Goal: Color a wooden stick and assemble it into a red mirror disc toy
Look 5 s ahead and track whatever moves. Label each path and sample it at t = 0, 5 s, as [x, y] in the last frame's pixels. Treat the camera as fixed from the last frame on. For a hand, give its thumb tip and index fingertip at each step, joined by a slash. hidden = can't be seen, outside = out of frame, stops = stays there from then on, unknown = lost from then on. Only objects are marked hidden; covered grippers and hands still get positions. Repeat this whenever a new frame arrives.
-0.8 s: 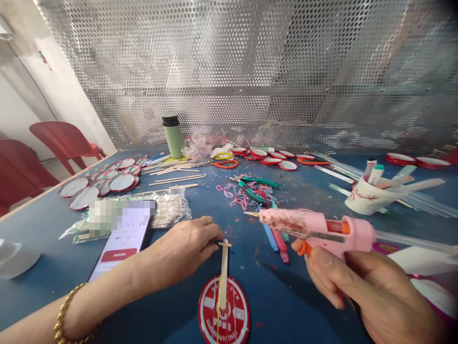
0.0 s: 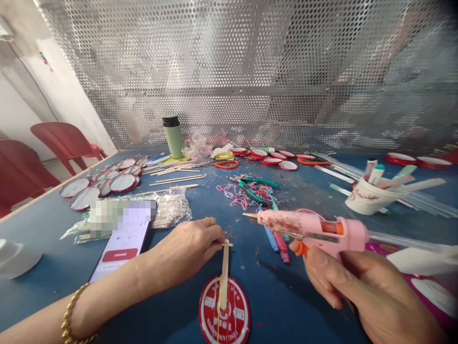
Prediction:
right hand: [310, 252]/[332, 297] [353, 251]/[324, 232]

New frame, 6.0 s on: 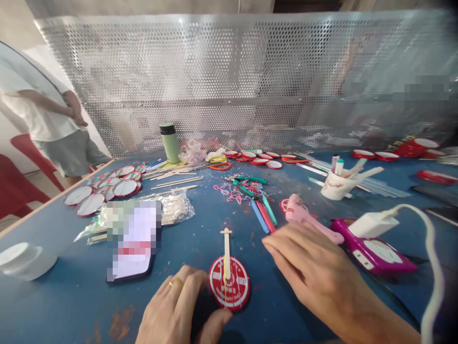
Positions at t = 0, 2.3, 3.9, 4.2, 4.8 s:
red disc toy with colored wooden stick: [230, 281] [223, 274] [212, 272] [216, 274] [223, 269]
right hand: [275, 246]/[265, 254] [246, 225]/[245, 235] [237, 243]/[221, 250] [241, 249]/[229, 265] [231, 246]/[240, 263]

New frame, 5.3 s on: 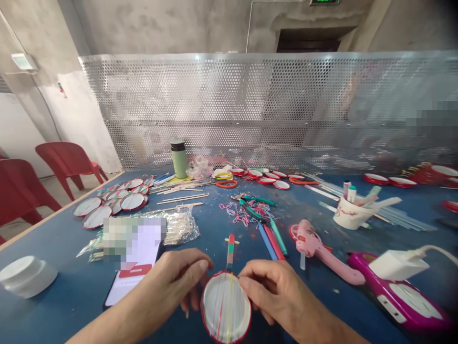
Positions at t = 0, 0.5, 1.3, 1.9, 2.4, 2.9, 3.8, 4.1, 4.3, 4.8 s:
red disc toy with colored wooden stick: [226, 306] [224, 313] [227, 325] [226, 327] [227, 327] [227, 311] [230, 296] [229, 296] [226, 294] [228, 305]
left hand: [216, 262]/[214, 281] [221, 280]/[215, 310] [228, 292]/[219, 328] [228, 294]/[217, 331] [228, 298]/[217, 333] [223, 279]/[217, 311] [224, 279]/[224, 295] [224, 284]/[221, 298] [221, 275]/[219, 293] [222, 284]/[220, 306]
right hand: [233, 281]/[242, 300] [242, 251]/[237, 267] [239, 253]/[237, 270] [239, 256]/[241, 278] [240, 256]/[242, 278] [253, 242]/[242, 251] [245, 254]/[238, 264] [243, 256]/[237, 265] [240, 258]/[235, 270] [239, 262]/[241, 288]

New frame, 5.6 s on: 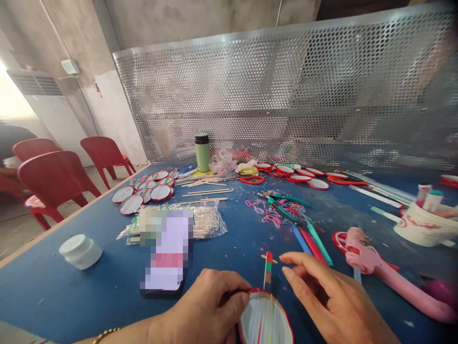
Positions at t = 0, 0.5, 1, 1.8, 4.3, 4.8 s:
red disc toy with colored wooden stick: [266, 318] [266, 317] [265, 312] [267, 335] hidden hidden
left hand: [249, 295]/[257, 309] [245, 294]/[257, 310] [244, 298]/[260, 306] [260, 300]/[257, 329] unknown
right hand: [285, 269]/[278, 264] [281, 272]/[272, 264] [279, 269]/[270, 261] [282, 268]/[272, 274] unknown

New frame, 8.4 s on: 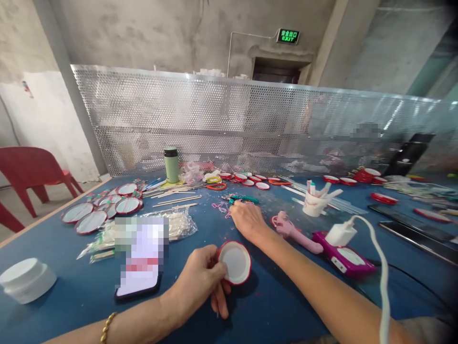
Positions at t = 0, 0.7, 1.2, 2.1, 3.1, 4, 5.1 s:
red lid with white inside: [234, 263] [235, 268] [228, 254] [239, 283] [229, 257] [228, 267] [215, 248]
small pink rubber band: hidden hidden hidden hidden [225, 230] hidden [211, 229]
left hand: [233, 270]/[226, 269] [230, 272]/[226, 274] [222, 254]/[219, 260] [223, 274]/[224, 290] [225, 245]/[223, 250] [223, 244]/[219, 247] [213, 233]/[209, 238]
right hand: [234, 211]/[234, 218] [235, 213]/[233, 217] [225, 211]/[228, 218] [231, 213]/[228, 215] [224, 223]/[226, 228] [216, 250]/[218, 243] [223, 233]/[210, 233]

